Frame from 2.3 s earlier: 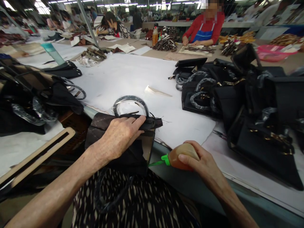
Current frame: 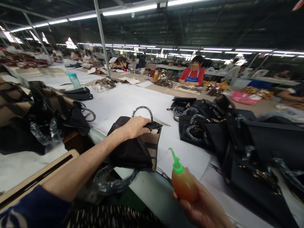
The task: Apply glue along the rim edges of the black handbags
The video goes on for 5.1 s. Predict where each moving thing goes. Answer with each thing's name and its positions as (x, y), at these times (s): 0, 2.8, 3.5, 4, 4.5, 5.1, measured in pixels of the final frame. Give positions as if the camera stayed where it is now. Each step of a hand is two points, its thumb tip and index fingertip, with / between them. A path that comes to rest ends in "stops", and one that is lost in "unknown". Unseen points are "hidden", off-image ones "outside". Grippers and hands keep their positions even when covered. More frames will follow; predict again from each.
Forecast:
black handbag with tan lining: (134, 144) hidden (164, 152) (166, 151) stops
amber glue bottle with green nozzle: (183, 184) (184, 112) (192, 110) (196, 116) (196, 115) (194, 115)
right hand: (184, 168)/(175, 180) (191, 109)/(182, 110) (200, 106)/(188, 109) (203, 112)/(193, 113) (203, 112)/(190, 113) (203, 110)/(189, 111)

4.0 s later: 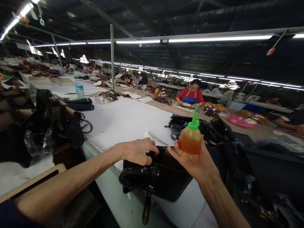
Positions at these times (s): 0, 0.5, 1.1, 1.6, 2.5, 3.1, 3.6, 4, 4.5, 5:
black handbag with tan lining: (159, 174) (158, 171) (158, 172) (159, 169) (160, 164) (105, 202) (88, 223) (84, 226) (86, 225) (88, 226)
amber glue bottle with green nozzle: (190, 139) (190, 137) (189, 137) (188, 139) (199, 143) (204, 166) (192, 174) (186, 175) (184, 177) (182, 174)
left hand: (149, 160)/(159, 159) (146, 148)/(145, 146) (168, 159)/(154, 155) unknown
right hand: (197, 135)/(187, 135) (197, 135)/(185, 135) (197, 133)/(184, 133) (196, 134)/(183, 134) (202, 140)/(192, 138) (209, 164)/(202, 153) (191, 178)/(198, 158) (185, 178)/(192, 159) (181, 177)/(188, 161) (180, 170)/(186, 161)

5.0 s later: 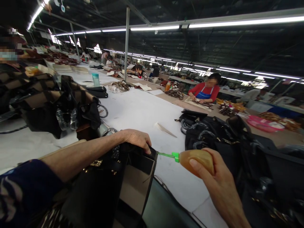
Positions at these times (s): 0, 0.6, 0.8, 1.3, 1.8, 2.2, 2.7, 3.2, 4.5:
black handbag with tan lining: (110, 187) (116, 185) (116, 186) (119, 187) (121, 187) (122, 186) (126, 180) (128, 176) (140, 147)
amber glue bottle with green nozzle: (195, 161) (195, 161) (195, 162) (192, 164) (191, 170) (191, 175) (189, 182) (189, 185) (184, 160)
left hand: (149, 154)/(145, 154) (151, 154)/(148, 155) (151, 154)/(148, 154) (151, 152)/(147, 152) (152, 151)/(148, 152) (151, 150)/(148, 151) (152, 147)/(148, 148) (152, 144)/(149, 145) (159, 128)/(157, 130)
right hand: (194, 157)/(200, 151) (194, 156)/(200, 151) (194, 157)/(200, 152) (191, 159)/(196, 154) (190, 164)/(194, 158) (189, 170)/(193, 163) (186, 176)/(192, 170) (188, 179)/(191, 174) (185, 157)/(190, 153)

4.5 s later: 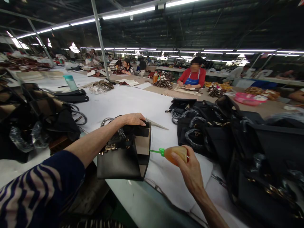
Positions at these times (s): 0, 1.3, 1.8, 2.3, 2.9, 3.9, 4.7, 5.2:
black handbag with tan lining: (124, 152) (123, 142) (125, 150) (119, 163) (118, 168) (116, 183) (116, 187) (115, 188)
amber glue bottle with green nozzle: (175, 155) hidden (175, 158) (173, 159) (171, 154) (173, 163) (172, 167) (171, 163)
left hand: (144, 125)/(142, 128) (146, 126)/(146, 125) (147, 140)/(147, 136) (142, 144)/(142, 141) (139, 149)/(140, 144) (134, 166)/(140, 162) (133, 174)/(141, 166) (132, 175)/(141, 167)

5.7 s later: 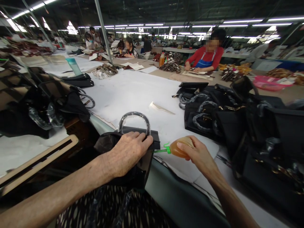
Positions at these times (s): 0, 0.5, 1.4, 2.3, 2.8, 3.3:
amber glue bottle with green nozzle: (180, 147) (181, 153) (183, 167) (184, 177) (185, 175) (185, 171)

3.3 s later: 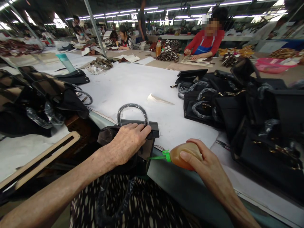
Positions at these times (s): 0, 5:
black handbag with tan lining: (126, 151) outside
left hand: (144, 137)/(148, 133) outside

